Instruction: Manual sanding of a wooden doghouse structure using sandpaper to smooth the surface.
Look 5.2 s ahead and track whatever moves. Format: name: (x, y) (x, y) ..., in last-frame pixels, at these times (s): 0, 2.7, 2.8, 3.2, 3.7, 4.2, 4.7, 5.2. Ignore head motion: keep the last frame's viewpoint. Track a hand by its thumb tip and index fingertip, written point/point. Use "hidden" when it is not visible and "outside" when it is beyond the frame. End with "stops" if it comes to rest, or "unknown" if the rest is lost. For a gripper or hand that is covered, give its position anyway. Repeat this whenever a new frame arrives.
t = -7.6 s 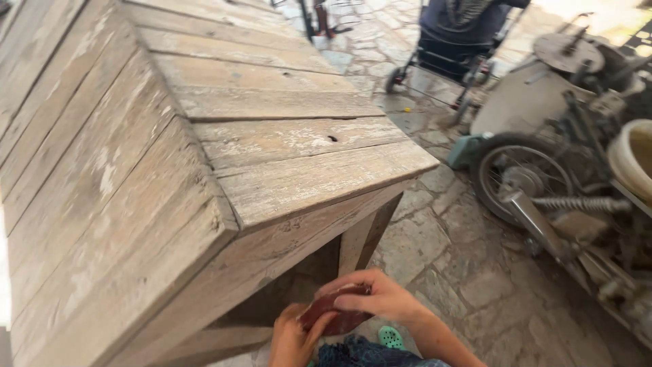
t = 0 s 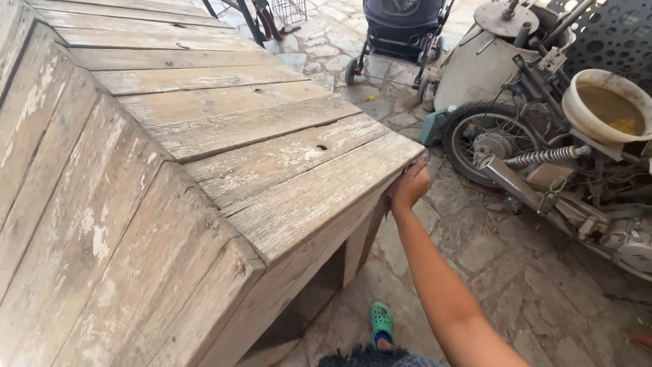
dark red sandpaper sheet: (395, 187) (378, 206) (370, 215) (348, 245) (348, 250) (363, 228) (346, 251) (345, 307)
right hand: (422, 161)/(404, 169) (409, 177)/(392, 190) (404, 183)/(387, 196) (380, 208)/(368, 228) (378, 213)/(370, 231) (390, 196)/(384, 204) (353, 247)/(362, 235) (359, 271)/(347, 292)

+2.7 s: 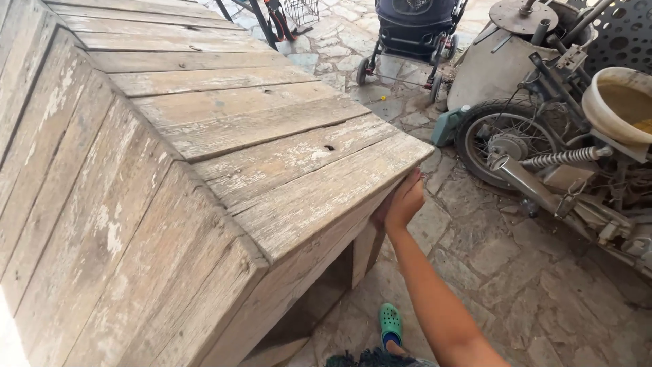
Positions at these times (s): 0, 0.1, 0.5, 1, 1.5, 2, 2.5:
dark red sandpaper sheet: (385, 207) (377, 216) (354, 246) (355, 251) (370, 230) (352, 252) (351, 308)
right hand: (417, 178)/(400, 191) (411, 185)/(394, 197) (386, 209)/(375, 230) (385, 214)/(377, 232) (397, 197)/(391, 205) (359, 248)/(369, 236) (366, 273)/(353, 293)

